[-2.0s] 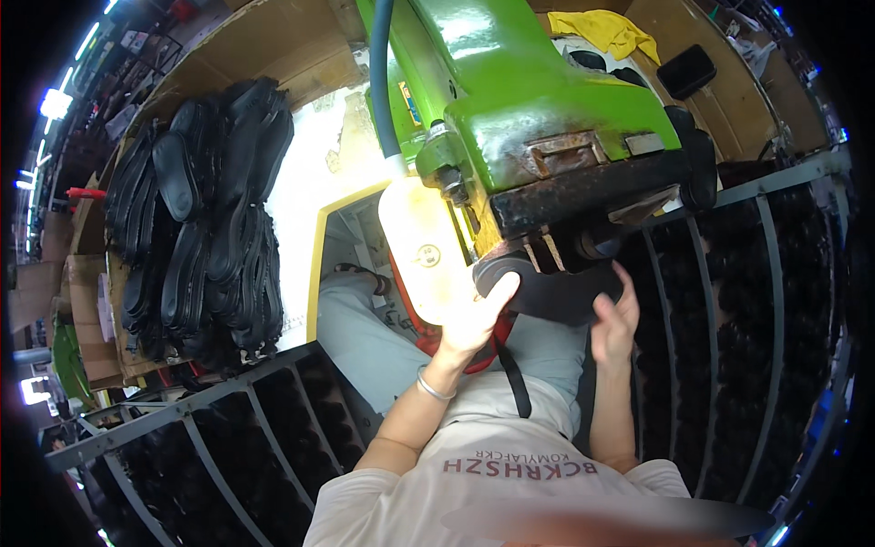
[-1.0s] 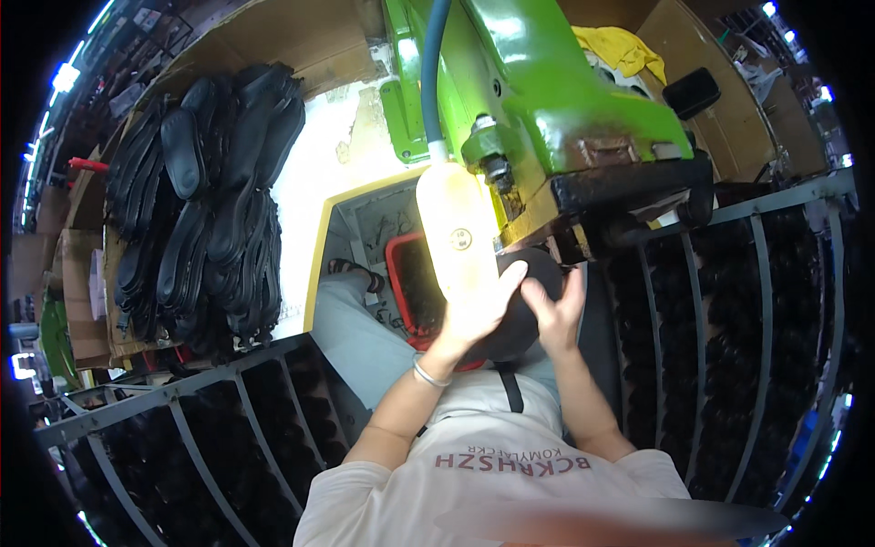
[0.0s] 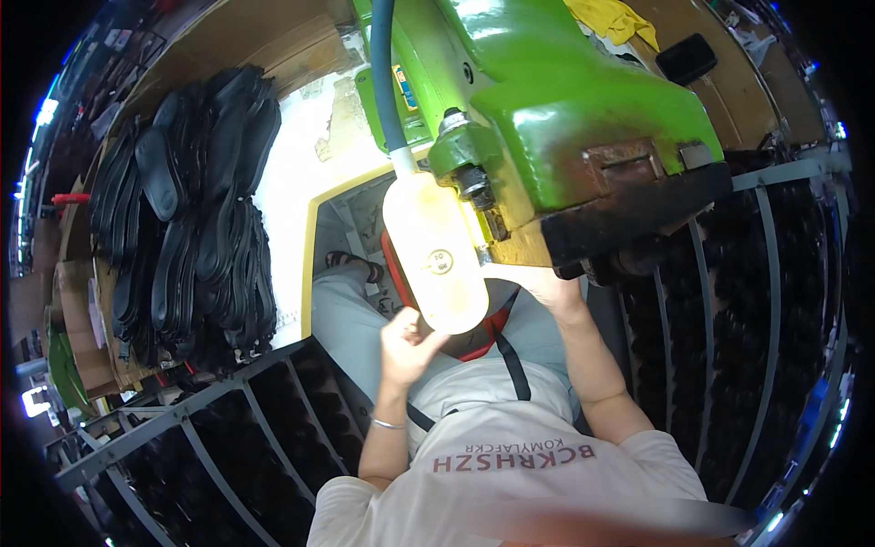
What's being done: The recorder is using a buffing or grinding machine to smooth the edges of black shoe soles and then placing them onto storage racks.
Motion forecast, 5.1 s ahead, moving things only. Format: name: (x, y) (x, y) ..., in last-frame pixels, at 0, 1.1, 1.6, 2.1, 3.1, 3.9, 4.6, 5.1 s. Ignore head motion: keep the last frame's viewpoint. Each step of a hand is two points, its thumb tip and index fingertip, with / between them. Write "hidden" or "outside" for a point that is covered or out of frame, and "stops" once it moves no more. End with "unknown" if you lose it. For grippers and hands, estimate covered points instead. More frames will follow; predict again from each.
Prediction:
black shoe sole: (479, 309) (594, 39) stops
black shoe sole: (174, 272) (168, 261) (470, 333) (523, 305) (483, 305) (537, 282) (503, 311) (689, 160)
left hand: (453, 328)/(441, 311) (173, 272)/(157, 285) (440, 351)/(400, 283) (514, 266)/(510, 270) (458, 329)/(456, 309) (485, 277)/(475, 251) (500, 345)/(491, 328) (210, 171)/(158, 179)
right hand: (484, 270)/(503, 224) (544, 58)/(560, 69) (512, 321)/(498, 300) (506, 355)/(506, 324) (507, 268)/(508, 228) (609, 234)/(609, 217) (489, 265)/(514, 219) (676, 192)/(685, 173)

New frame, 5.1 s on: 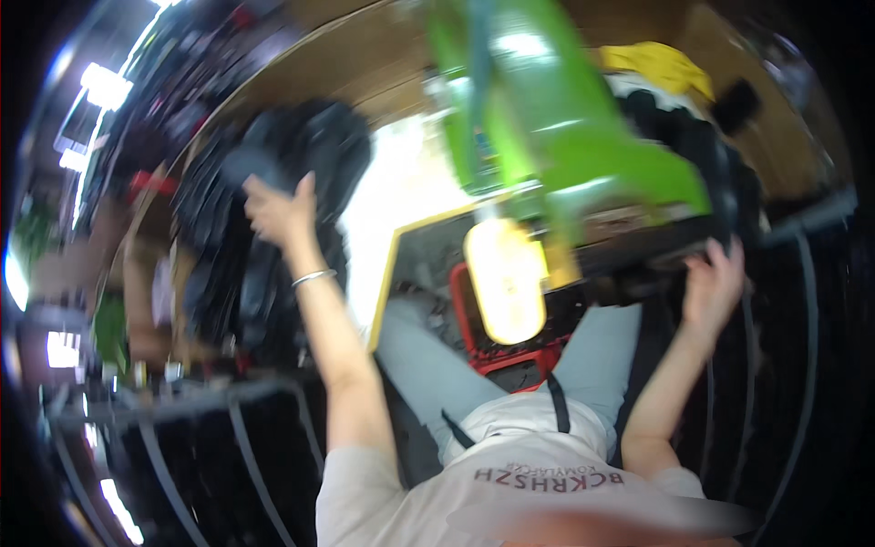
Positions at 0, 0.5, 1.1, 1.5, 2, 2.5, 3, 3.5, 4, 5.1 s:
black shoe sole: (725, 212) (670, 120) (651, 109) (651, 109) (651, 109) (651, 109) (651, 109) (651, 109) (651, 109) hidden
black shoe sole: (257, 175) (393, 326) (582, 348) (597, 331) (552, 314) (555, 338) (593, 325) (537, 327) (593, 344) hidden
black shoe sole: (263, 271) (263, 271) (263, 271) (263, 271) (263, 271) (263, 271) (263, 271) (263, 271) hidden (504, 340)
left hand: (303, 187)/(252, 185) (401, 338)/(381, 298) (582, 322)/(573, 324) (557, 313)/(552, 314) (498, 323)/(490, 299) (559, 329)/(555, 312) (540, 313)/(536, 303) (479, 341)/(458, 345) (460, 335)/(445, 306) (467, 361)/(466, 319)
right hand: (717, 243)/(728, 224) (630, 158)/(664, 149) (567, 382)/(570, 359) (626, 356)/(630, 323) (609, 291)/(612, 261) (569, 300)/(578, 269) (644, 331)/(644, 316) (564, 306)/(569, 268) (635, 290)/(647, 270) (566, 328)/(550, 321)

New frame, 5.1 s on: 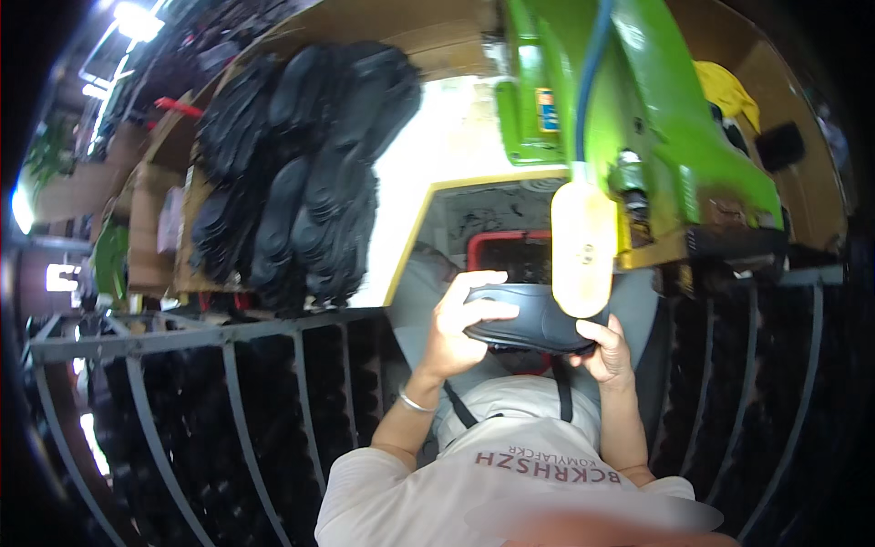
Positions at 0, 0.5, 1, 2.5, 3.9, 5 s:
black shoe sole: (530, 317) (599, 325) (639, 305) (586, 307) (778, 246) hidden
left hand: (492, 333)/(502, 288) (605, 299)/(599, 292) (581, 295)/(575, 284) (528, 298)/(521, 273) (340, 207)/(303, 194) (575, 326)/(569, 290)
right hand: (592, 317)/(576, 308) (575, 370)/(580, 345) (685, 305)/(697, 283) (649, 288)/(657, 266) (759, 317)/(765, 300) (558, 372)/(565, 338)

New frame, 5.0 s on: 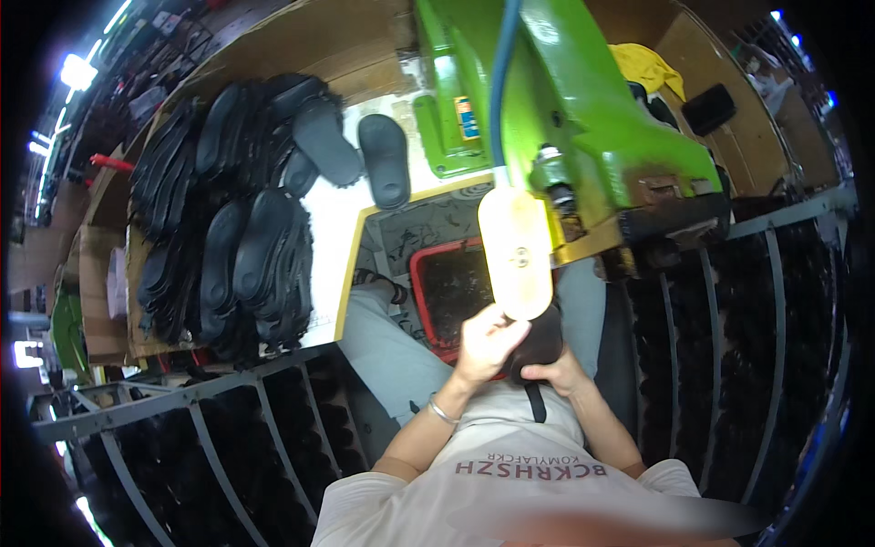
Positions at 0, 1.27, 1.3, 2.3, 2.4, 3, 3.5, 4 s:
black shoe sole: (533, 342) (511, 331) (517, 324) (488, 311) (488, 315) (525, 301) (529, 321) (525, 327)
left hand: (528, 325)/(515, 291) (499, 340)/(496, 315) (509, 326)/(505, 300) (441, 309)/(428, 299) (441, 323)/(426, 317) (475, 292)/(469, 277) (512, 368)/(493, 368) (534, 318)/(522, 293)
right hand: (522, 372)/(521, 337) (531, 284)/(540, 255) (530, 283)/(541, 255) (559, 278)/(568, 238) (545, 283)/(556, 240) (595, 258)/(597, 242) (533, 282)/(559, 242) (547, 285)/(573, 267)

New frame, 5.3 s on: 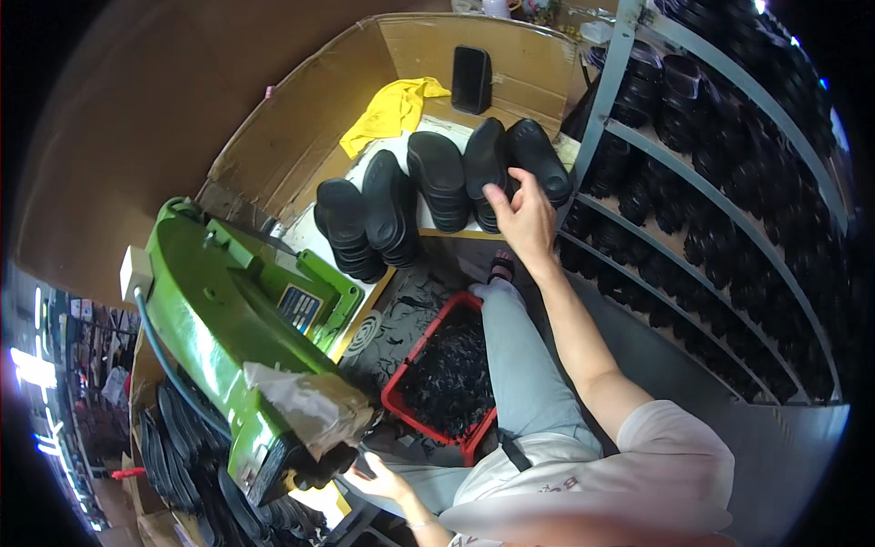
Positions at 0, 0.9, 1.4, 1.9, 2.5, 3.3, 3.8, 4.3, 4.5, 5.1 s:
black shoe sole: (485, 157) (498, 122) (476, 149) stops
black shoe sole: (361, 462) (434, 151) (429, 161) (429, 161) (429, 161) (429, 161) (429, 161) hidden hidden hidden
black shoe sole: (249, 493) (249, 493) (249, 493) (249, 493) (246, 492) (444, 438) (443, 436) (409, 423) (389, 452) (428, 390)
left hand: (368, 456)/(354, 456) (452, 165)/(439, 163) (439, 354)/(422, 345) (277, 503)/(260, 509) (272, 489)/(244, 490) (439, 440)/(421, 414) (419, 418)/(416, 409) (392, 438)/(380, 426) (381, 464)/(369, 453) (417, 416)/(397, 409)
right hand: (496, 188)/(520, 170) (513, 151)/(524, 131) (533, 234)/(548, 224) (500, 388)/(503, 367) (476, 418)/(472, 397) (500, 433)/(481, 414) (496, 439)/(479, 418) (441, 357)/(433, 330) (423, 395)/(407, 359) (444, 312)/(435, 285)

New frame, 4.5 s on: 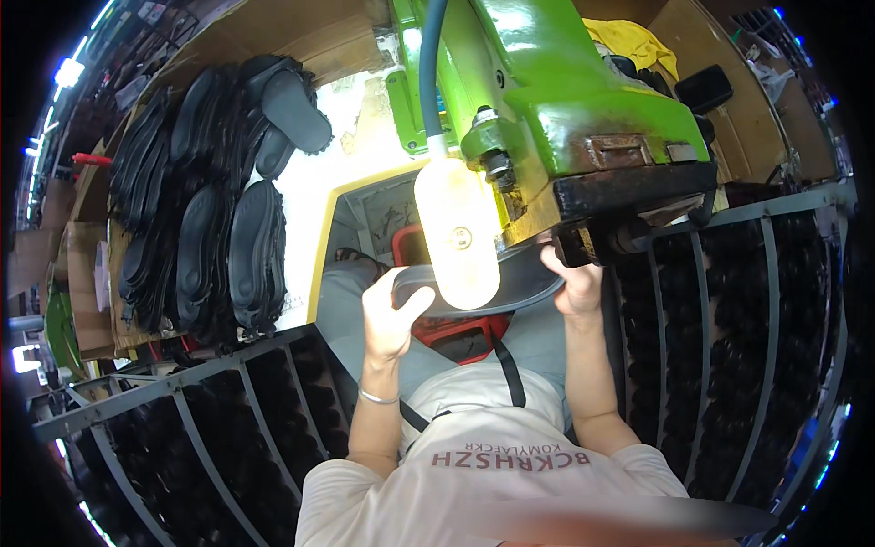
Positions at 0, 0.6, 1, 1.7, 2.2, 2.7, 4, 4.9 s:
black shoe sole: (485, 286) (554, 256) (474, 293) (548, 290) (491, 287) (512, 298) hidden hidden
black shoe sole: (295, 112) (295, 112) (295, 112) (295, 112) (295, 112) (295, 112) (459, 297) (558, 288)
left hand: (430, 293)/(423, 273) (518, 271)/(505, 250) (413, 302)/(407, 290) (497, 268)/(491, 264) (430, 294)/(418, 281) (508, 332)/(504, 306) (427, 292)/(409, 263) (515, 273)/(508, 258)
right hand: (548, 256)/(553, 214) (617, 208)/(625, 183) (525, 259)/(536, 223) (581, 321)/(582, 301) (533, 256)/(550, 214) (506, 277)/(529, 230) (506, 323)/(499, 285) (602, 306)/(610, 276)

